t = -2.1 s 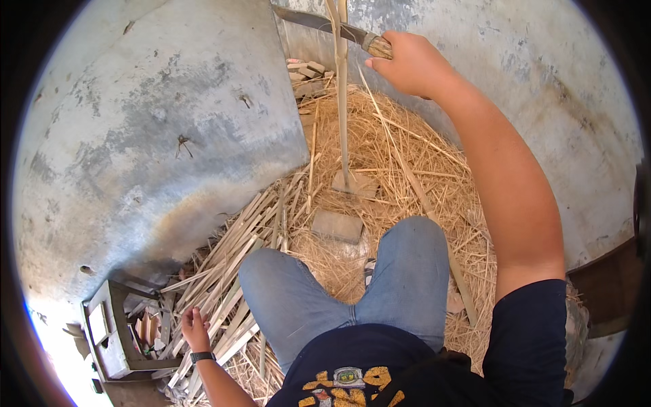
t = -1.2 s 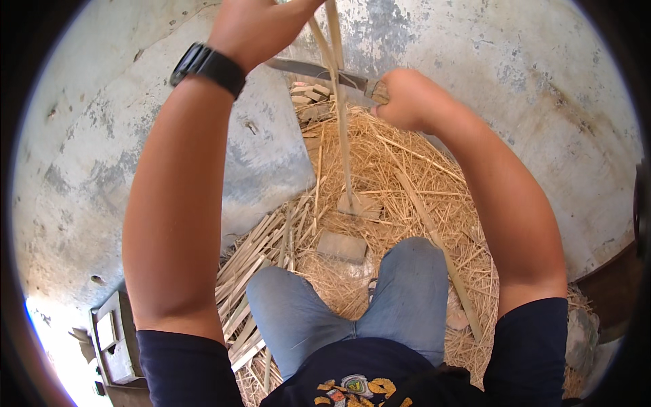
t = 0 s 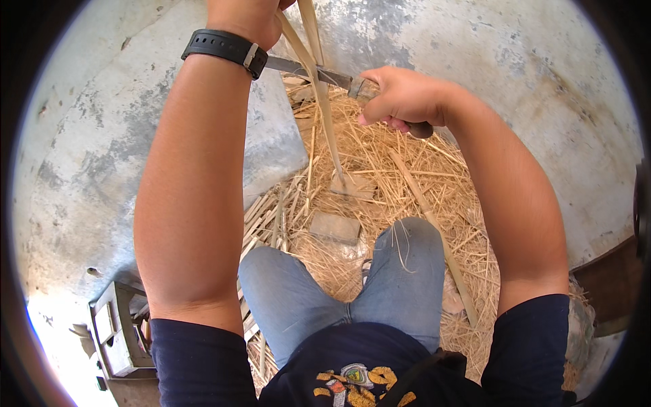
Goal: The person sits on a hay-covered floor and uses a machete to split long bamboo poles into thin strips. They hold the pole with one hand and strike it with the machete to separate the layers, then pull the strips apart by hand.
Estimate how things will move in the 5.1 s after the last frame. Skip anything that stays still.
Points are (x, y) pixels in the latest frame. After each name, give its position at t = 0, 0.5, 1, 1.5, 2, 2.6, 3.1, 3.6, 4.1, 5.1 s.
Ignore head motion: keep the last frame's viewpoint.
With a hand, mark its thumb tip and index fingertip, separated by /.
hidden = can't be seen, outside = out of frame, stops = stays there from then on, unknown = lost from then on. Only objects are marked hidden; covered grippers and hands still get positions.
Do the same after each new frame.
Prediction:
machete with wooden handle: (338, 79) (338, 75) (333, 71) (335, 68) (336, 65) (341, 63) (345, 59) (338, 71) (348, 75) (337, 89)
long partly split bamboo strip: (323, 100) (325, 96) (322, 96) (326, 96) (328, 94) (330, 93) (336, 86) (329, 101) (331, 101) (324, 112)
right hand: (368, 122)/(363, 81) (373, 109)/(376, 94) (380, 90)/(371, 75) (388, 86)/(364, 59) (388, 89)/(366, 73) (390, 94)/(368, 60) (390, 80)/(383, 70) (385, 94)/(372, 77) (379, 116)/(369, 89) (359, 122)/(365, 106)

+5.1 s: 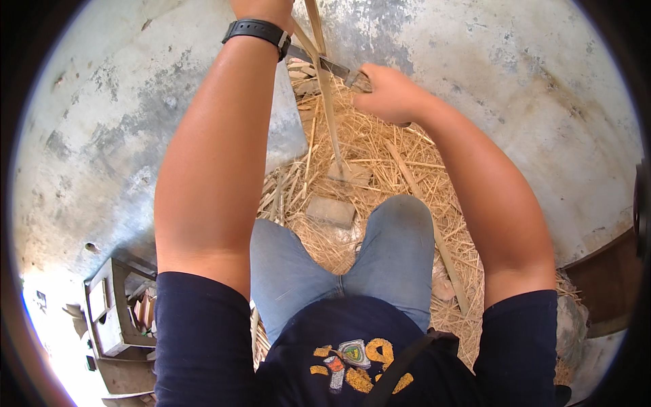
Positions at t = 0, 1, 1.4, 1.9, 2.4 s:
machete with wooden handle: (338, 70) (414, 78) (401, 84) (402, 70) (382, 77)
long partly split bamboo strip: (325, 86) (328, 119) (312, 131) (304, 133) (288, 139)
left hand: outside (345, 125)/(327, 108) (242, 153)/(233, 140) (185, 231)/(184, 227) (177, 263)/(175, 260)
right hand: (356, 97)/(361, 86) (351, 41)/(373, 55) (345, 42)/(368, 58) (334, 33)/(358, 49) (314, 38)/(338, 51)

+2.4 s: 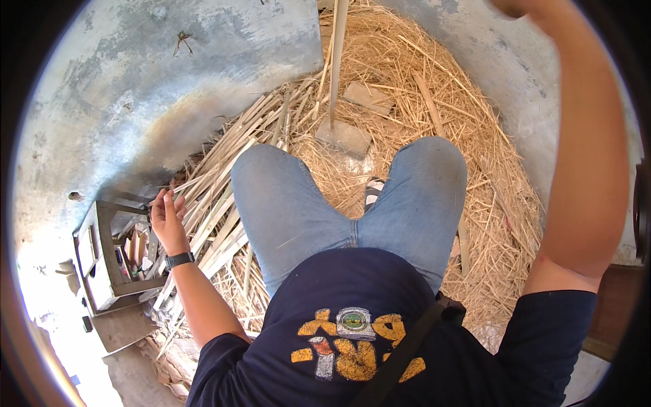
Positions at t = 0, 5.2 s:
left hand: (164, 196)/(163, 191) (185, 220)/(183, 216)

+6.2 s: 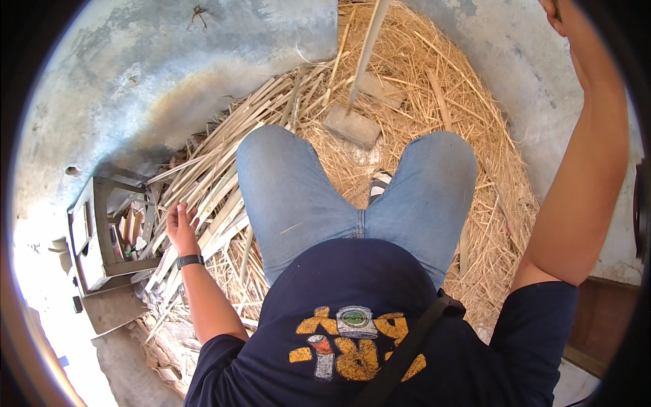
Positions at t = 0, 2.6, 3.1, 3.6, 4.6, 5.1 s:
long partly split bamboo strip: hidden (365, 33) hidden hidden outside outside

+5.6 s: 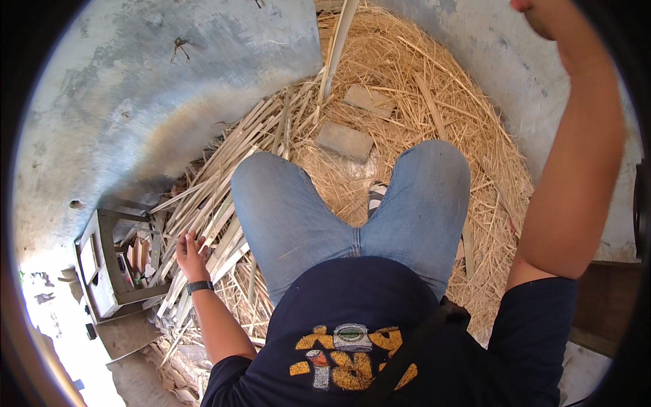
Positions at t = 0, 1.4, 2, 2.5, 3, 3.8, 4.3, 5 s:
machete with wooden handle: hidden hidden (504, 32) (459, 27) (429, 27) (438, 25) (405, 21) (418, 31)
long partly split bamboo strip: hidden (359, 54) (352, 51) (355, 53) (354, 57) (365, 66) (367, 55) (368, 55)

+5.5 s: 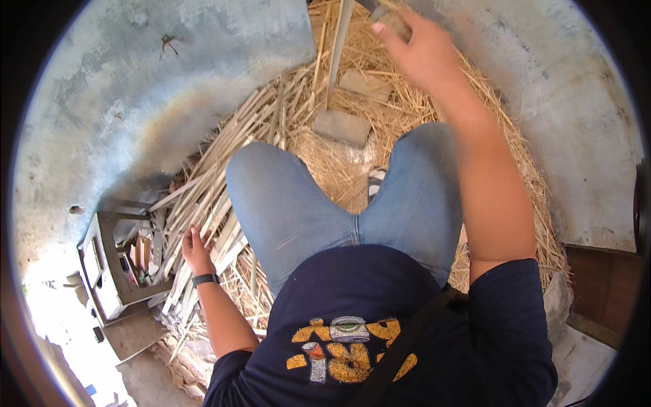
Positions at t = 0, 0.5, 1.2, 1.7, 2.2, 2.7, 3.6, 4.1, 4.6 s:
machete with wooden handle: (378, 12) outside outside (357, 1) (373, 11) (370, 20) (366, 30) (358, 21) (357, 14)
long partly split bamboo strip: (341, 36) outside (359, 32) (341, 37) (351, 41) (343, 45) (352, 36) (335, 42) (332, 43)
right hand: (375, 17)/(395, 15) outside outside (367, 20)/(386, 9) (371, 30)/(389, 22) (381, 29)/(398, 24) (368, 53)/(383, 46) (369, 39)/(382, 26) (357, 35)/(374, 22)

